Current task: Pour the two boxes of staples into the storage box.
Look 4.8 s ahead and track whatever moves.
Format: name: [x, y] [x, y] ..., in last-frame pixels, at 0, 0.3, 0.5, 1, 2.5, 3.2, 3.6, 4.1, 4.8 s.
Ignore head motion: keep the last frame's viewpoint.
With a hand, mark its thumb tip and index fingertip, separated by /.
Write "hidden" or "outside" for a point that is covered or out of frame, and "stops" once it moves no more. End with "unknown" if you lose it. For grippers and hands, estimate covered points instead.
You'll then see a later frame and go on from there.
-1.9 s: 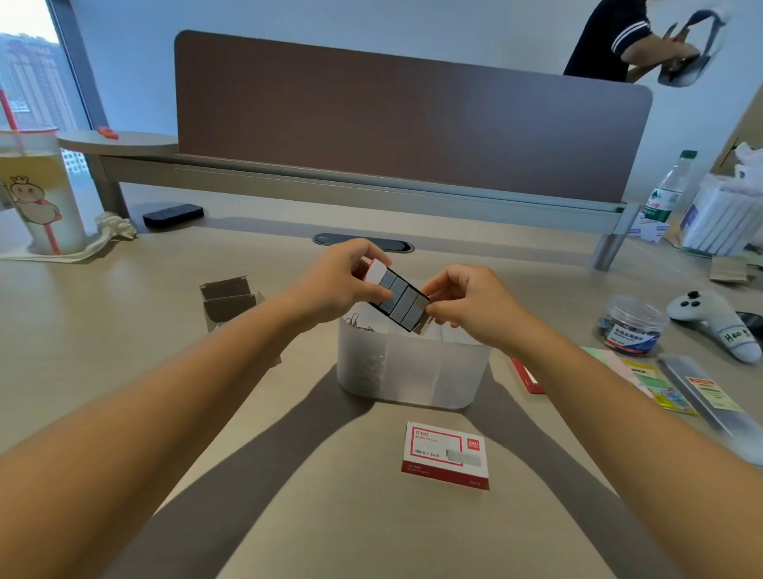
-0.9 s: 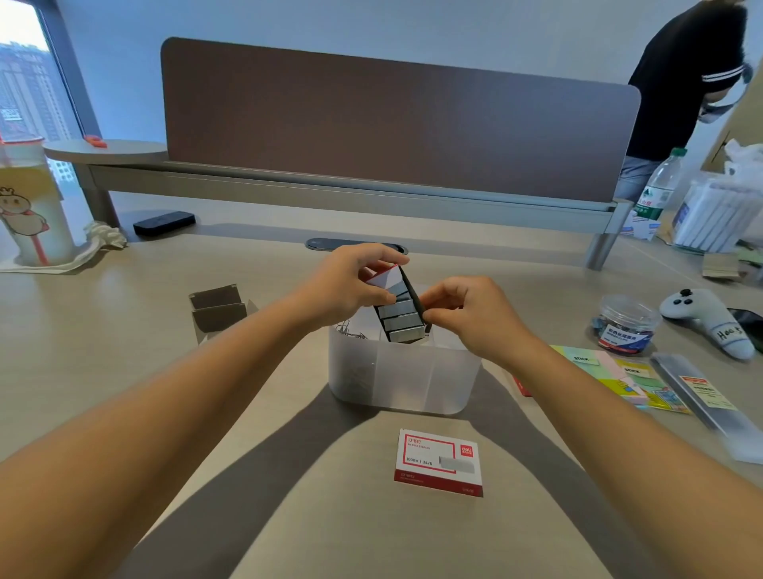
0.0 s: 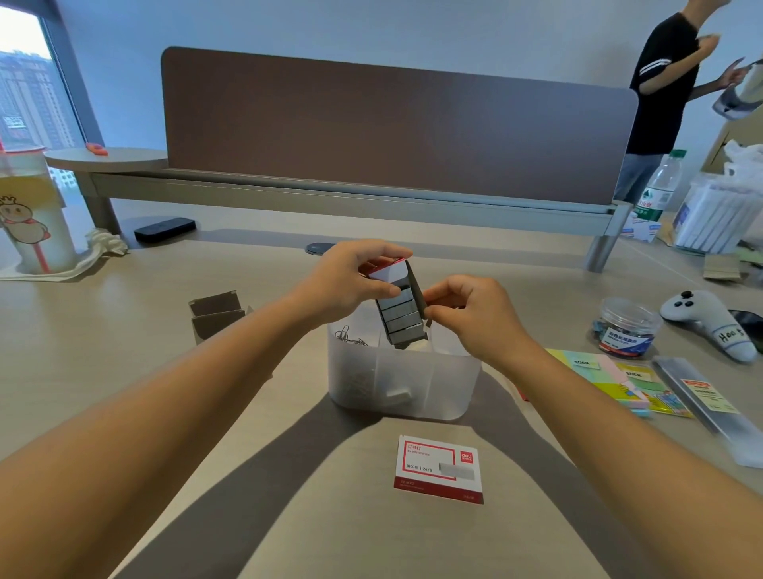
cardboard staple box tray: [399, 304] [399, 302] [397, 301] [406, 298] [181, 394] [173, 385] stops
red and white staple box sleeve: [439, 468] [439, 468] [439, 468] [439, 468] [252, 388] [256, 369] stops
bunch of silver staple strips: [401, 314] [400, 316] [401, 349] [401, 390] stops
red and white staple box sleeve: [524, 385] [524, 385] [524, 385] [524, 385] [524, 385] [524, 385] [524, 385] [531, 421] [437, 451]
left hand: [399, 282]/[413, 248] [399, 276]/[416, 243] [397, 278]/[415, 248] [397, 291]/[404, 243] [179, 391]/[150, 385] [341, 433]/[342, 387] [469, 469]/[456, 427] [467, 472]/[456, 423] [423, 455]/[419, 406]
right hand: [422, 302]/[413, 296] [423, 299]/[414, 293] [420, 303]/[413, 297] [428, 277]/[416, 273] [238, 434]/[252, 374] [393, 453]/[385, 421] [535, 414]/[536, 383] [528, 429]/[537, 414] [447, 454]/[480, 426]

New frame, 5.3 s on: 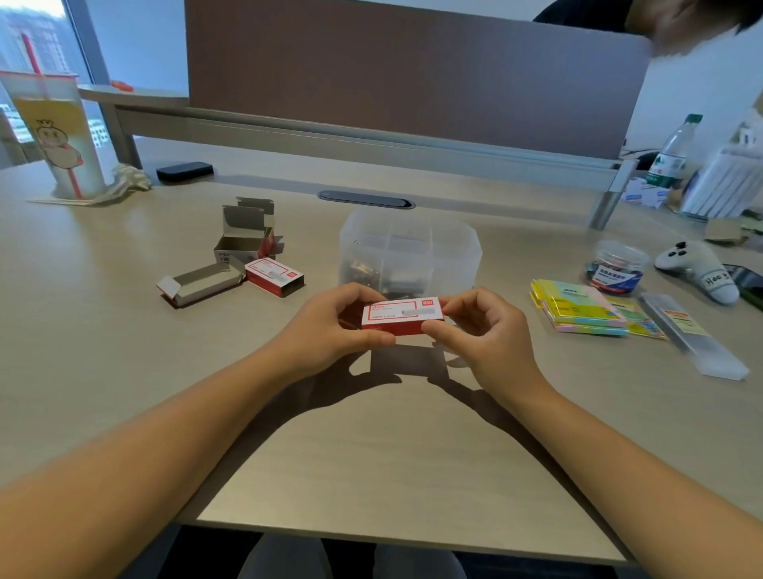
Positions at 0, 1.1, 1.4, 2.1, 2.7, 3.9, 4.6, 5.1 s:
red and white staple box sleeve: [403, 315] [401, 325] [389, 335] [408, 337] [411, 344] stops
cardboard staple box tray: hidden [349, 322] [338, 332] [340, 326] [364, 256] [391, 213] [404, 218] [404, 213]
bunch of silver staple strips: hidden [356, 320] [344, 329] [340, 319] [365, 257] [394, 225] [404, 235] [405, 233]
left hand: [394, 329]/[393, 295] [364, 338]/[372, 292] [361, 345]/[368, 304] [338, 327]/[346, 292] [345, 236]/[354, 223] [391, 208]/[390, 191] [406, 211]/[418, 188] [405, 210]/[420, 180]
right hand: [422, 316]/[441, 314] [387, 339]/[393, 297] [373, 346]/[376, 304] [399, 336]/[407, 293] [387, 249]/[388, 239] [416, 235]/[404, 216] [422, 228]/[412, 222] [425, 223]/[416, 218]

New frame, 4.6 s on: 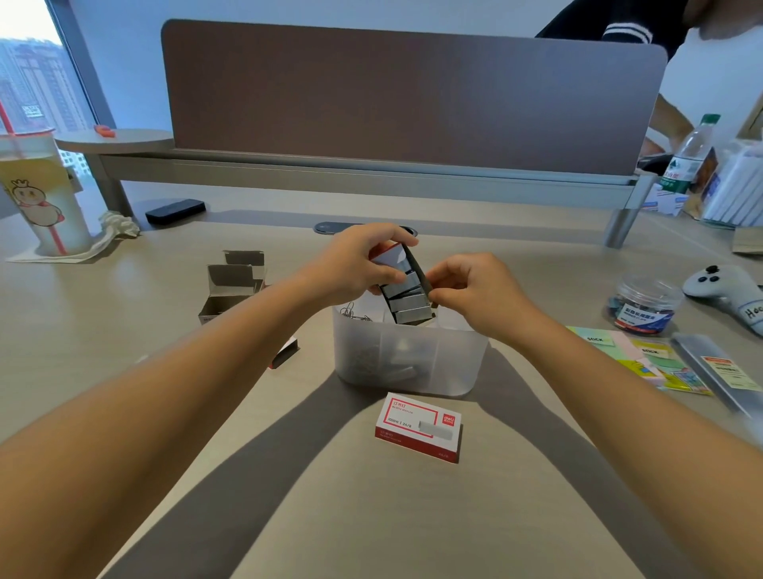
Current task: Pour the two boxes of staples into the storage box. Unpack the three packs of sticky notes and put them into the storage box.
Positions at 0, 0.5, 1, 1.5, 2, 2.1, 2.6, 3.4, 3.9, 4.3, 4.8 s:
cardboard staple box tray: [177, 366] [177, 366] [177, 366] [177, 366] [177, 366] [177, 366] [177, 366] [177, 366] [195, 334] [189, 336] [189, 336]
red and white staple box sleeve: [285, 352] [285, 352] [285, 352] [285, 352] [285, 352] [285, 352] [285, 352] [285, 352] [248, 319] [252, 313] [252, 313]
red and white staple box sleeve: [418, 426] [418, 426] [418, 426] [418, 426] [418, 426] [418, 426] [418, 426] [298, 389] [275, 347] stops
cardboard staple box tray: [403, 284] [402, 279] [405, 275] [402, 265] [402, 264] [401, 266] [367, 306] [215, 389] [215, 359] [196, 371] [196, 371]
bunch of silver staple strips: [405, 294] [406, 292] [410, 302] [412, 305] [411, 341] stops
sticky note pack with yellow header: [614, 350] [614, 350] [614, 350] [614, 350] [614, 350] [614, 350] [614, 350] [614, 350] [614, 350] [614, 350] [589, 347]
left hand: [406, 268]/[418, 240] [405, 268]/[419, 231] [404, 262]/[422, 223] [398, 245]/[414, 208] [398, 255]/[403, 206] [393, 271]/[398, 210] [372, 316]/[353, 270] [218, 399]/[184, 381] [227, 374]/[188, 319] [344, 442]/[335, 381] [510, 462]/[491, 401]
right hand: [424, 286]/[413, 278] [427, 281]/[417, 273] [429, 279]/[418, 272] [427, 263]/[413, 250] [425, 253]/[413, 244] [425, 252]/[414, 246] [446, 290]/[439, 270] [295, 457]/[300, 375] [253, 403]/[266, 333] [408, 460]/[401, 417] [571, 384]/[588, 338]

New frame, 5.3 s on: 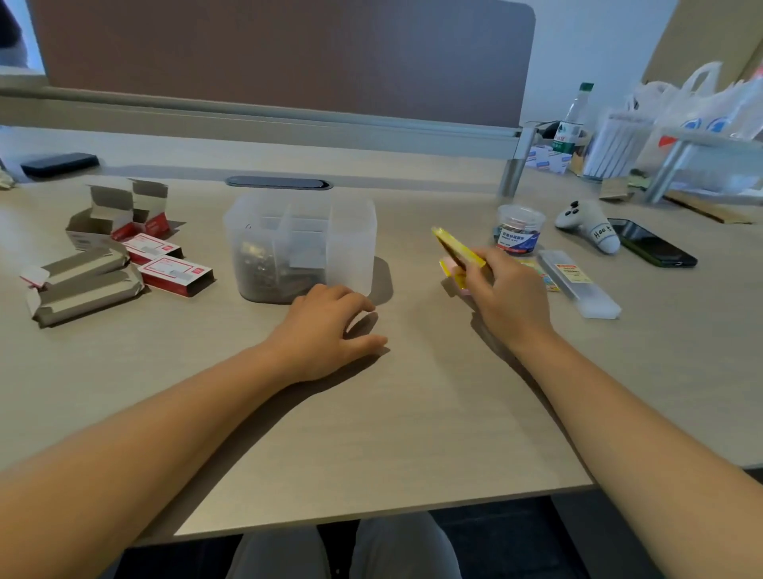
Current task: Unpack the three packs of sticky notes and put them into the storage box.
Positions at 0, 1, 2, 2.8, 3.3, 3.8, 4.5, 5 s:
sticky note pack with yellow header: [461, 249] [320, 288] [258, 283] [266, 296] [253, 269] [252, 236] [239, 189] [245, 190]
yellow and blue sticky note pads: hidden hidden hidden hidden hidden hidden [310, 167] [312, 203]
left hand: [389, 330]/[379, 300] [319, 264]/[319, 248] [241, 266]/[244, 241] [255, 263]/[248, 259] [233, 233]/[226, 227] [228, 205]/[223, 204] [214, 159]/[214, 157] [223, 162]/[221, 159]
right hand: [469, 254]/[463, 249] [355, 256]/[344, 250] [286, 246]/[281, 254] [268, 248]/[269, 253] [260, 211]/[264, 225] [266, 160]/[262, 171] [332, 139]/[331, 151] [308, 171]/[310, 177]

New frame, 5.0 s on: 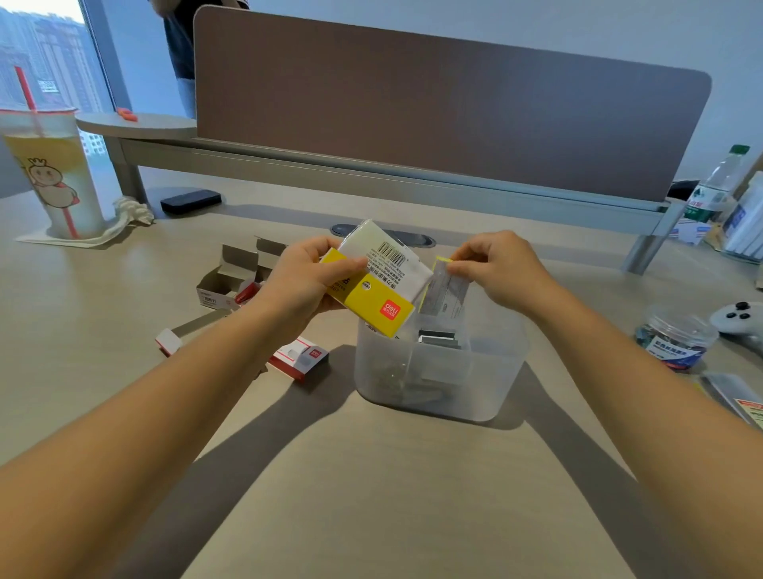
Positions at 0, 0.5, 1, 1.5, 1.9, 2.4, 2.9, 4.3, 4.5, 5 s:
sticky note pack with yellow header: [377, 276] [379, 273] [388, 291] [384, 292] [387, 251] [391, 246] [396, 244] [359, 230] [356, 230] [357, 236]
yellow and blue sticky note pads: [444, 295] [437, 313] stops
green and pink sticky note pads: hidden hidden hidden hidden hidden hidden hidden [468, 265] [452, 278] [436, 298]
left hand: [365, 251]/[364, 249] [368, 247]/[368, 247] [388, 285]/[389, 258] [379, 291]/[381, 257] [377, 281]/[388, 264] [359, 272]/[375, 268] [371, 267]/[384, 258] [342, 248]/[346, 248] [337, 251]/[342, 250] [339, 254]/[343, 255]
right hand: [444, 258]/[441, 261] [449, 232]/[454, 238] [458, 253]/[445, 262] [423, 274]/[429, 285] [434, 251]/[432, 262] [436, 251]/[433, 258] [438, 252]/[436, 254] [486, 233]/[485, 247] [463, 250]/[467, 258] [431, 290]/[431, 292]

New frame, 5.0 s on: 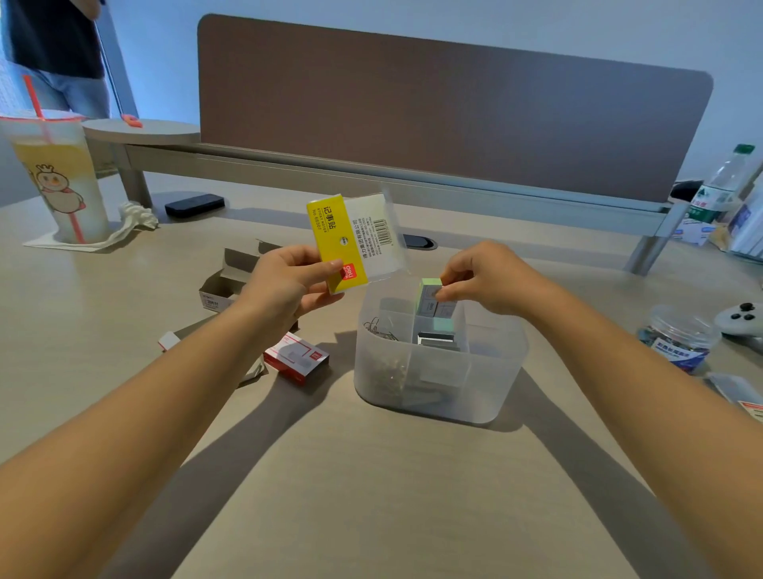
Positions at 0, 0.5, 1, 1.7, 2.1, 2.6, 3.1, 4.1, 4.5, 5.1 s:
sticky note pack with yellow header: [356, 239] [365, 246] [361, 247] [345, 251] [283, 361] [269, 417] [259, 389] [266, 396] stops
green and pink sticky note pads: [435, 300] [442, 303] [437, 309] [434, 312] stops
sticky note pack with yellow header: [627, 401] [627, 401] [627, 401] [627, 401] [627, 401] [627, 401] [627, 401] [587, 419] [574, 418] [531, 438]
left hand: [339, 257]/[342, 257] [345, 263]/[349, 264] [343, 265]/[345, 265] [329, 270]/[332, 268] [264, 376]/[258, 360] [274, 425]/[252, 358] [318, 421]/[310, 350] [543, 504]/[530, 449] [540, 494]/[529, 446] [520, 420]/[544, 425]
right hand: [430, 292]/[431, 294] [440, 311]/[438, 305] [437, 322]/[437, 313] [436, 285]/[439, 281] [438, 451]/[428, 392] [389, 499]/[380, 446] [420, 491]/[411, 440] [591, 451]/[587, 410] [591, 441]/[583, 408] [582, 420]/[570, 437]

